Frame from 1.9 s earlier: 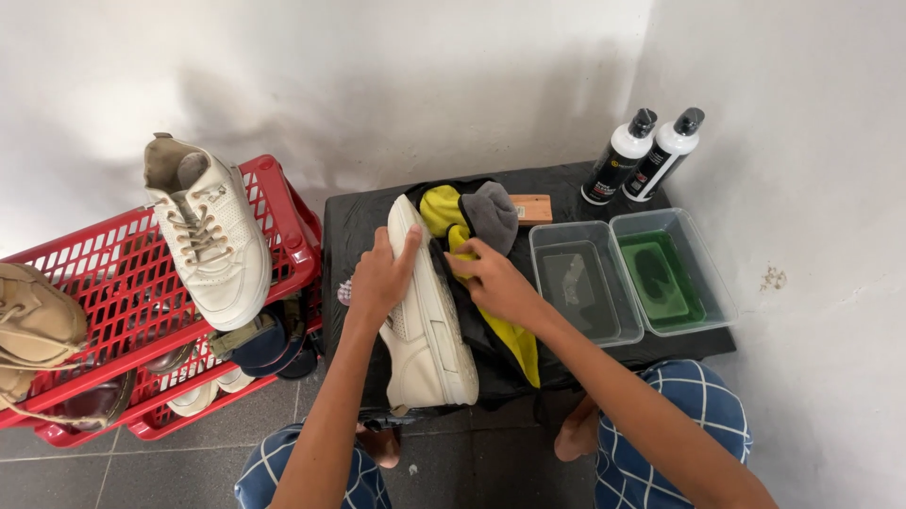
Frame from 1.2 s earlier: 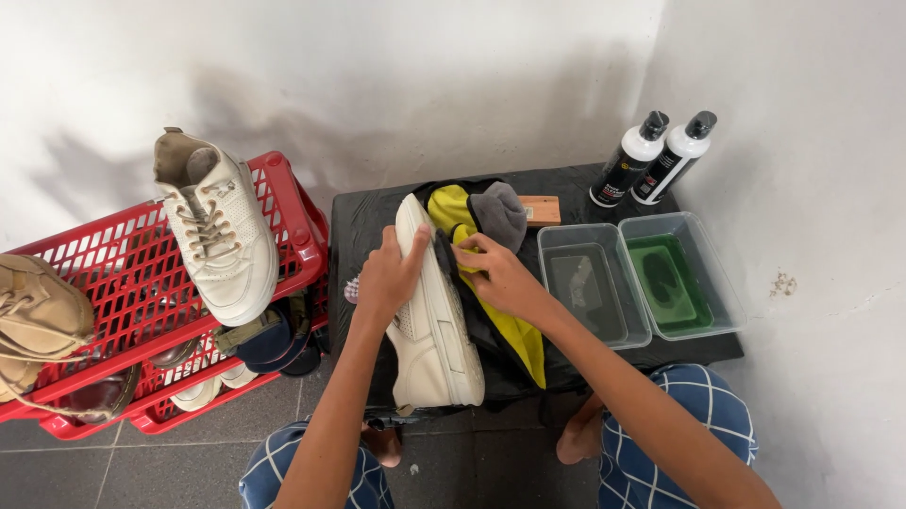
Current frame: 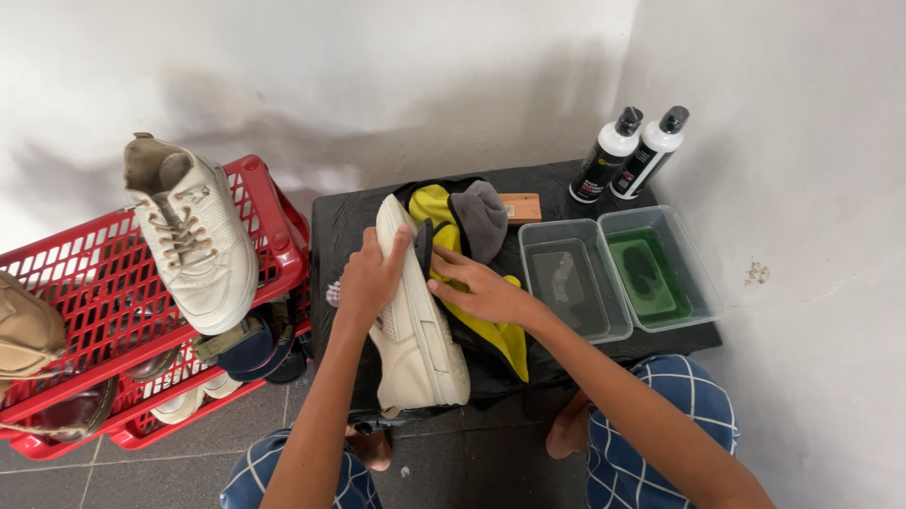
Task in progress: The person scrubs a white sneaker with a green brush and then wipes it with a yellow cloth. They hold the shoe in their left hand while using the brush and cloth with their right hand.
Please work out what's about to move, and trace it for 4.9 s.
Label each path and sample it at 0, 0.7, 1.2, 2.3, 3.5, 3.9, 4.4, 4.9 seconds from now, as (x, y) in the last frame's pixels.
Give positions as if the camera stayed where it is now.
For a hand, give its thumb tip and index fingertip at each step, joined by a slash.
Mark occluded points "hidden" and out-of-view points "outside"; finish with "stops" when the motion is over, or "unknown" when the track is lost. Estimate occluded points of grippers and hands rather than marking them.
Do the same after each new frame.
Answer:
yellow and grey cloth: (477, 311) (465, 302) (467, 278) (480, 279) (483, 286) (469, 286) (454, 279) (463, 287)
left hand: (408, 227)/(385, 241) (401, 227)/(386, 238) (410, 232)/(379, 234) (404, 226)/(387, 235) (394, 211)/(385, 237) (391, 213)/(386, 238) (399, 218)/(391, 228) (401, 220)/(389, 239)
right hand: (432, 281)/(419, 253) (431, 274)/(417, 234) (453, 244)/(446, 201) (435, 242)/(429, 225) (440, 264)/(427, 238) (426, 248)/(414, 217) (408, 255)/(399, 227) (423, 274)/(414, 265)

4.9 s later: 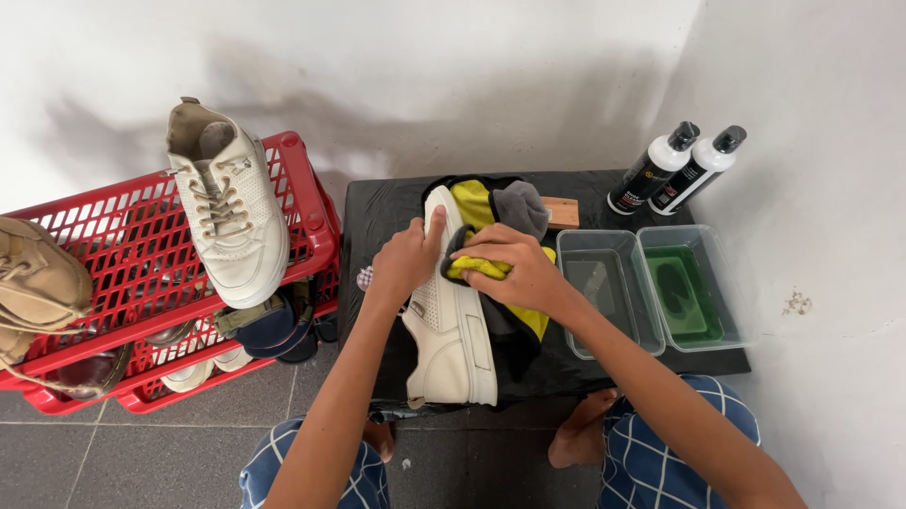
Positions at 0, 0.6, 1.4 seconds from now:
right hand: (465, 270)/(456, 261) (472, 248)/(459, 238) (488, 272)/(479, 281)

